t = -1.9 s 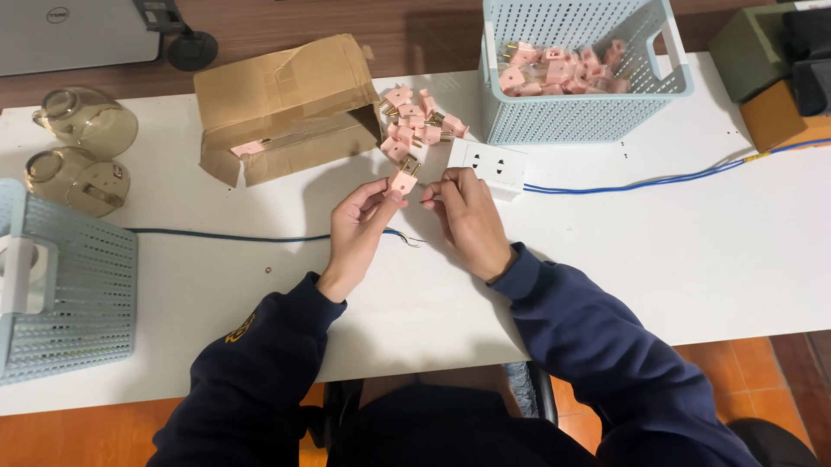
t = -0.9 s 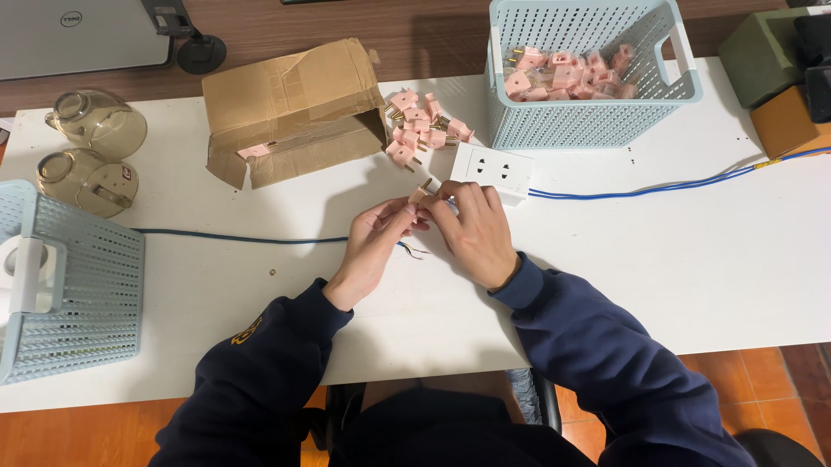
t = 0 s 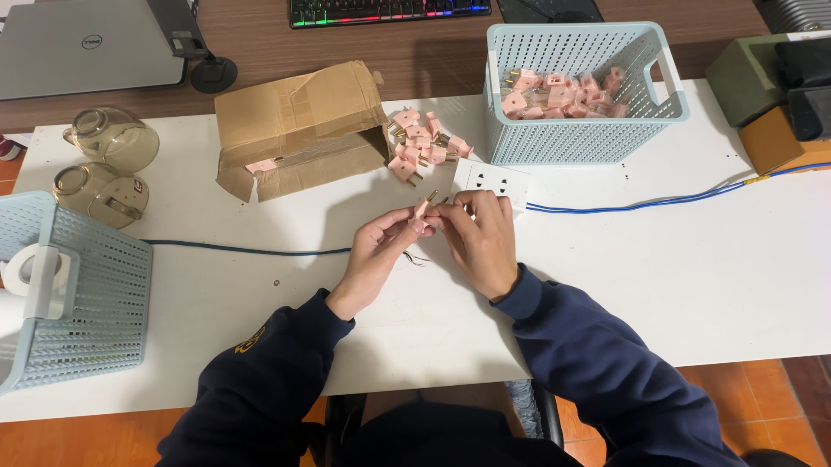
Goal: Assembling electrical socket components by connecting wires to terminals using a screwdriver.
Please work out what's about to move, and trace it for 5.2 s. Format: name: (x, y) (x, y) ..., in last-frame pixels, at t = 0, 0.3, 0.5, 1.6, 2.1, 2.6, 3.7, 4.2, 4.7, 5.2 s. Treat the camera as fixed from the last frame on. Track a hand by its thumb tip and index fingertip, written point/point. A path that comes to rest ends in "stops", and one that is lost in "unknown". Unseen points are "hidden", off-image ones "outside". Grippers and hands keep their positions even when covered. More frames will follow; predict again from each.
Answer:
pink two-pin plug: (422, 209) (422, 209) (425, 209) (387, 181) (398, 188) (400, 190) (404, 196) (408, 203) stops
left hand: (425, 222)/(431, 206) (422, 223)/(428, 207) (420, 224)/(425, 208) (381, 194)/(382, 181) (391, 201)/(390, 187) (393, 202)/(391, 188) (405, 220)/(393, 207) (404, 221)/(396, 213) stops
right hand: (435, 218)/(438, 214) (430, 219)/(434, 216) (429, 216)/(445, 209) (450, 224)/(452, 212) (451, 228)/(445, 223) (451, 228)/(445, 226) (435, 228)/(444, 215) (434, 230)/(436, 217) (434, 230)/(436, 217) (442, 224)/(433, 214)

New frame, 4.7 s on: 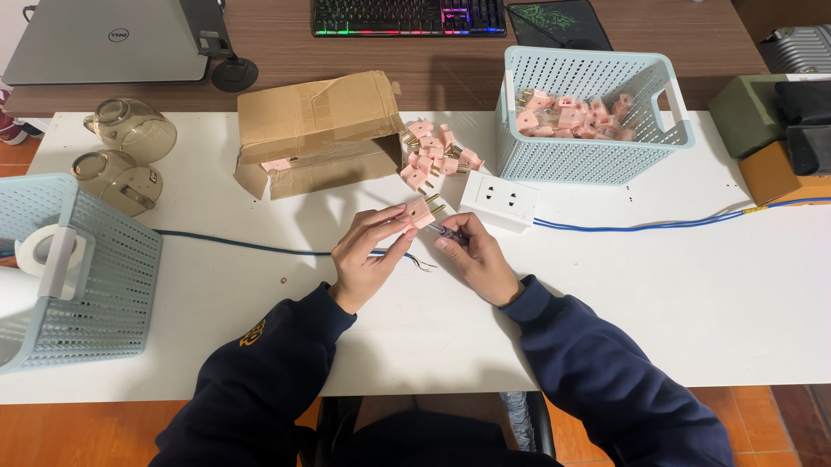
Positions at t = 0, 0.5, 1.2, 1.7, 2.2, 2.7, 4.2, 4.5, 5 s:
pink two-pin plug: (419, 213) (419, 214) (407, 198) (409, 199) (416, 202) (411, 199) (420, 211) (414, 208) (413, 208)
left hand: (413, 230)/(407, 221) (411, 231)/(405, 223) (403, 217)/(402, 196) (405, 211)/(411, 201) (406, 214)/(409, 203) (406, 214)/(401, 201) (414, 226)/(411, 206) (407, 223)/(404, 203) (408, 226)/(404, 207)
right hand: (440, 239)/(442, 227) (448, 233)/(440, 223) (444, 233)/(452, 225) (450, 235)/(456, 229) (459, 229)/(458, 233) (455, 233)/(453, 233) (435, 247)/(437, 239) (431, 249)/(437, 221) (436, 240)/(441, 232)

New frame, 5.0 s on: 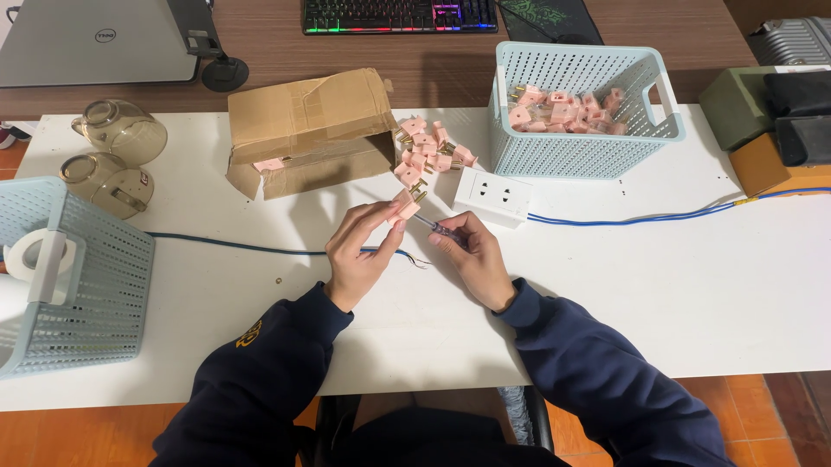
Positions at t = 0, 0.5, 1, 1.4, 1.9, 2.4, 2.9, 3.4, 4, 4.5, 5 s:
pink two-pin plug: (406, 204) (402, 207) (398, 205) (393, 200) (395, 200) (396, 199) (392, 189) (394, 201) (325, 149) hidden hidden
left hand: (401, 222)/(397, 204) (399, 227)/(390, 216) (397, 224)/(388, 216) (390, 220)/(382, 212) (393, 220)/(384, 213) (391, 220)/(384, 213) (388, 208)/(379, 201) (382, 209)/(381, 199) (344, 195)/(326, 178) (344, 200)/(328, 180) (353, 205)/(339, 195)
right hand: (431, 236)/(436, 228) (432, 237)/(429, 228) (442, 228)/(430, 227) (439, 229)/(429, 233) (439, 228)/(437, 223) (445, 224)/(430, 243) (449, 234)/(454, 227) (400, 207)/(402, 183) (330, 147)/(328, 150) (322, 132)/(323, 135) (348, 177)/(345, 166)

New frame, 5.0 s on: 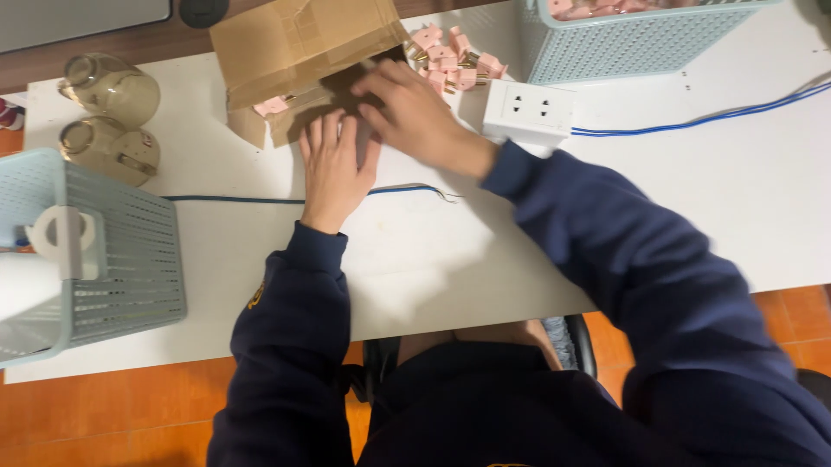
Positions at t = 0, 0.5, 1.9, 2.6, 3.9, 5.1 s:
dark blue cable with stripped ends: (291, 201) (309, 185) (310, 189) (315, 188) (315, 183) (309, 187)
left hand: (372, 139)/(355, 129) (437, 184)/(424, 178) (440, 159)/(440, 157) (442, 161)/(440, 157) (440, 158)/(439, 160) (437, 154)/(435, 160)
right hand: (363, 106)/(358, 93) (477, 163)/(471, 153) (467, 164)/(473, 147) (470, 160)/(473, 156) stops

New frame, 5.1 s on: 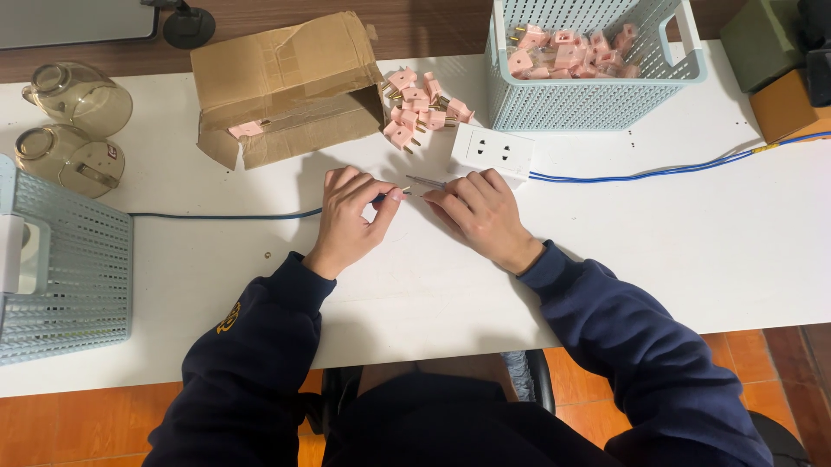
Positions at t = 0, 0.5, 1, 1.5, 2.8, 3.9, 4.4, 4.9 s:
clear-handled screwdriver: (431, 183) (431, 183) (431, 183) (431, 183) (431, 183) (456, 189) (469, 186) (492, 148)
pink two-pin plug: (397, 134) (397, 134) (397, 134) (397, 134) (397, 134) (397, 134) (405, 135) (398, 157)
left hand: (401, 192)/(399, 197) (400, 193)/(398, 197) (401, 194)/(402, 197) (398, 193)/(399, 197) (398, 194)/(399, 200) (387, 184)/(387, 190) (412, 162)/(411, 142) (396, 169)/(404, 148)
right hand: (432, 198)/(436, 197) (428, 201)/(433, 200) (433, 198)/(430, 195) (440, 193)/(434, 185) (429, 208)/(429, 188) (476, 185)/(474, 176) (481, 200)/(488, 183) (503, 164)/(506, 152)

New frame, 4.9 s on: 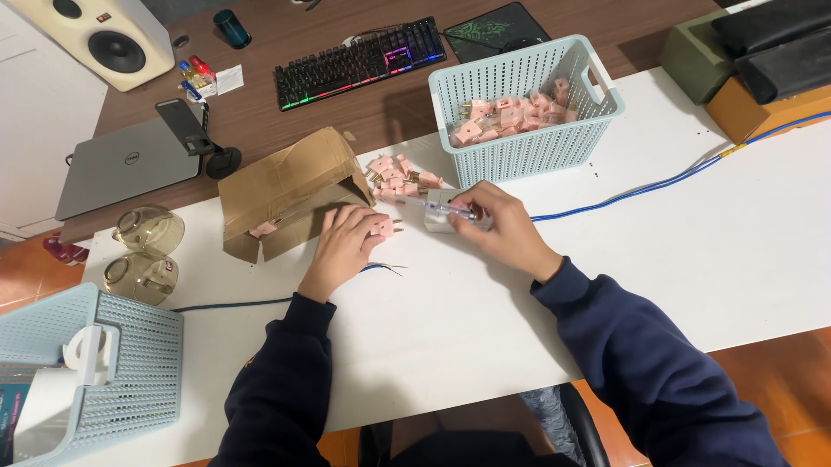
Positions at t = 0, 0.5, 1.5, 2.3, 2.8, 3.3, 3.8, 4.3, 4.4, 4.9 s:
clear-handled screwdriver: (439, 208) (464, 199) (427, 243) (413, 255) (412, 253) (412, 253) (416, 255) (411, 257) (410, 256) (418, 257)
pink two-pin plug: (383, 227) (404, 242) (420, 273) stops
left hand: (381, 238)/(385, 219) (404, 253)/(399, 231) (428, 283)/(418, 273) (429, 282)/(417, 264) (431, 285)/(415, 263) (431, 285)/(414, 265) (430, 282)/(415, 263) (429, 284)/(416, 265) (430, 284)/(418, 265) (425, 288)/(413, 255)
right hand: (451, 219)/(453, 208) (473, 184)/(465, 177) (434, 241)/(423, 217) (417, 254)/(404, 238) (418, 243)/(402, 232) (415, 252)/(403, 233) (413, 255)/(403, 242) (420, 252)/(404, 239) (416, 254)/(397, 235) (418, 261)/(406, 245)

